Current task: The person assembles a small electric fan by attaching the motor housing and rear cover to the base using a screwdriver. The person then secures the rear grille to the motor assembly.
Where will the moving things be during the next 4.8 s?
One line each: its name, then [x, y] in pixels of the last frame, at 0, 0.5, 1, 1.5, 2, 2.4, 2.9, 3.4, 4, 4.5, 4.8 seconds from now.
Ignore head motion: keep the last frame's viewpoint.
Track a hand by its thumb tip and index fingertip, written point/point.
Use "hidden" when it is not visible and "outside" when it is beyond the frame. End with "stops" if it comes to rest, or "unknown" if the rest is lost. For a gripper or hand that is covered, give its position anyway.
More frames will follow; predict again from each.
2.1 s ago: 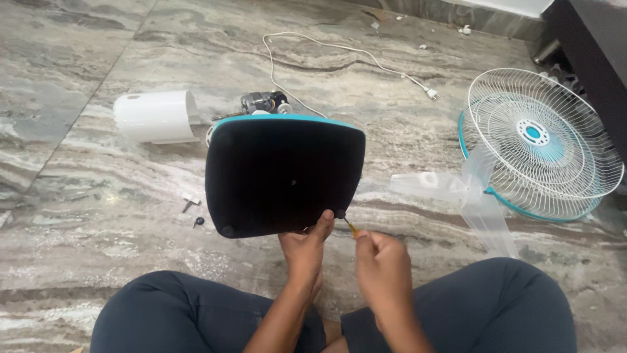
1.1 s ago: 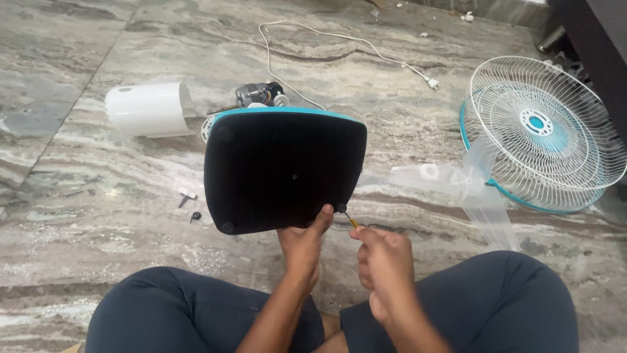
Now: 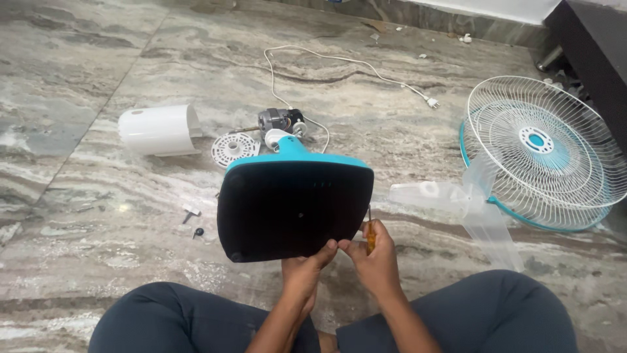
turquoise fan stand with black base and motor: [296, 186] [302, 195] [296, 199] [295, 200] [302, 197] stops
yellow-handled screwdriver: [370, 231] [379, 225] [357, 221] [352, 219] [366, 216] [368, 219] [369, 219] [379, 212] [361, 247] [344, 254] [343, 248]
small black rubber foot with screw: [199, 231] [199, 231] [199, 231] [199, 231] [201, 226] [203, 223] [205, 219] [243, 228] [314, 246] stops
left hand: [335, 244]/[320, 230] [335, 251]/[330, 242] [327, 251]/[323, 246] [332, 248]/[333, 255] [204, 222]/[196, 211] [202, 217]/[199, 208] [200, 220]/[200, 219] [199, 214]/[195, 214] [315, 249]/[315, 248] [316, 255]/[317, 249] [316, 255]/[319, 250]
right hand: [341, 239]/[362, 239] [350, 227]/[376, 203] [329, 233]/[342, 214] [327, 231]/[341, 211] [354, 233]/[364, 207] [353, 227]/[360, 211] [353, 225]/[359, 213] [362, 218]/[368, 208] [331, 253]/[332, 249] [319, 262]/[322, 253] [323, 255]/[327, 252]

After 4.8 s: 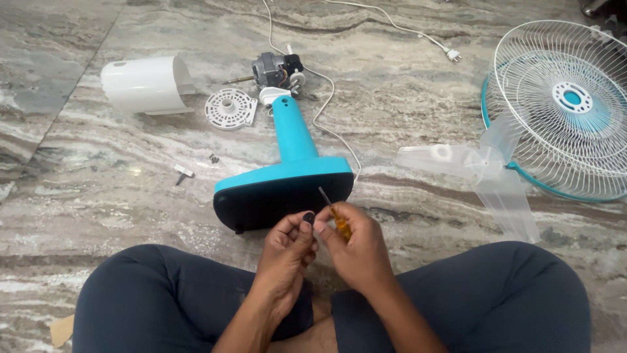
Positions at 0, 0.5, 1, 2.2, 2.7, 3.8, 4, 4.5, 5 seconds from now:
turquoise fan stand with black base and motor: [293, 164] [293, 164] [293, 164] [293, 164] [301, 149] [296, 154] stops
yellow-handled screwdriver: [338, 217] [350, 221] [349, 212] [357, 208] [392, 194] [381, 185] stops
small black rubber foot with screw: [309, 218] [317, 222] [319, 220] [328, 216] [359, 196] [347, 179] stops
left hand: [311, 224]/[315, 219] [319, 228]/[319, 217] [320, 225]/[322, 214] [325, 226]/[325, 214] [340, 187]/[339, 157] [339, 183]/[335, 160] stops
right hand: [317, 224]/[321, 221] [323, 227]/[326, 219] [323, 224]/[329, 213] [329, 221]/[334, 214] [356, 200]/[363, 194] [348, 185]/[354, 177] stops

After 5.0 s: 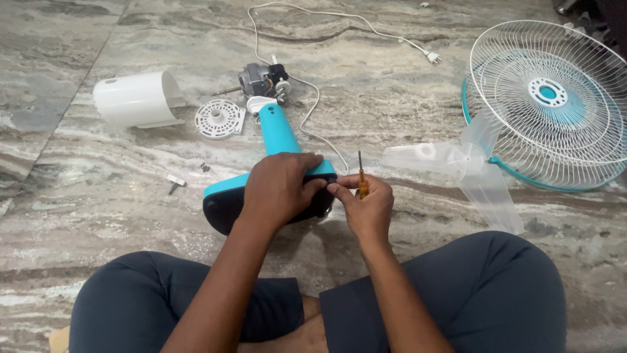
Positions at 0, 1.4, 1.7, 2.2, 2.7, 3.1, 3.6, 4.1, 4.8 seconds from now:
yellow-handled screwdriver: [362, 180] [370, 179] [366, 180] [353, 210] [352, 211] [352, 213] [346, 210] [345, 207] [342, 206]
right hand: [330, 185]/[338, 182] [333, 182]/[337, 182] [334, 182]/[336, 179] [354, 219]/[361, 208] [352, 221]/[360, 214] [351, 224]/[357, 215] [347, 219]/[351, 215] [342, 220]/[345, 200] [347, 212]/[333, 212]

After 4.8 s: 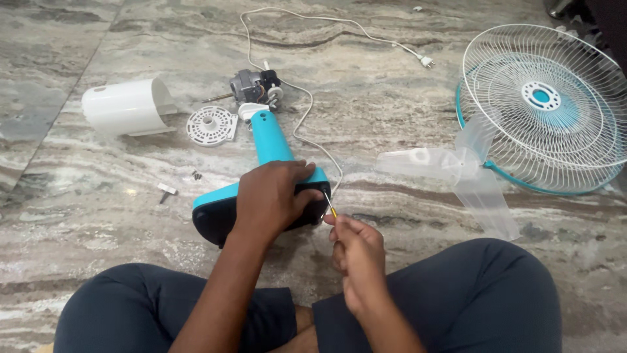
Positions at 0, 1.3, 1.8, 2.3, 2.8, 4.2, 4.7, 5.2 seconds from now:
right hand: [340, 221]/[327, 221] [337, 224]/[345, 216] [332, 215]/[323, 230] [340, 221]/[345, 208] [329, 219]/[336, 210] [339, 209]/[335, 216] [334, 222]/[340, 211] [332, 216]/[340, 211]

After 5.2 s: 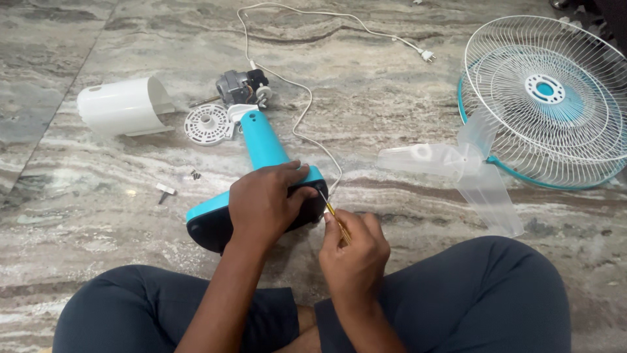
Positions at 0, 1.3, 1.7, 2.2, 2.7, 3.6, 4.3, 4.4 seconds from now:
right hand: [330, 217]/[338, 212] [337, 212]/[326, 216] [328, 222]/[334, 217] [328, 221]/[325, 213] [336, 213]/[341, 208] [336, 215]/[331, 215] [326, 213]/[317, 222] [337, 215]/[324, 218]

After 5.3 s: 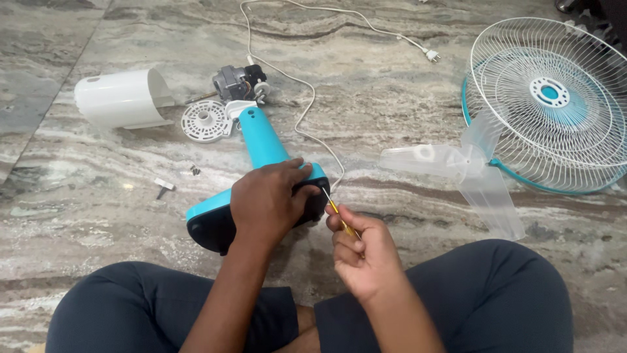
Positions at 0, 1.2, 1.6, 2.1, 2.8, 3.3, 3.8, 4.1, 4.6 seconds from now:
yellow-handled screwdriver: [340, 216] [330, 208] [331, 211] [334, 215] [338, 218] [337, 213] stops
right hand: [342, 212]/[332, 211] [330, 214]/[319, 212] [328, 211]/[328, 207] [338, 205]/[325, 208] [330, 216]/[333, 205] [334, 208]/[337, 207] [333, 211]/[337, 205] [331, 211]/[335, 205] [338, 213]/[336, 212]

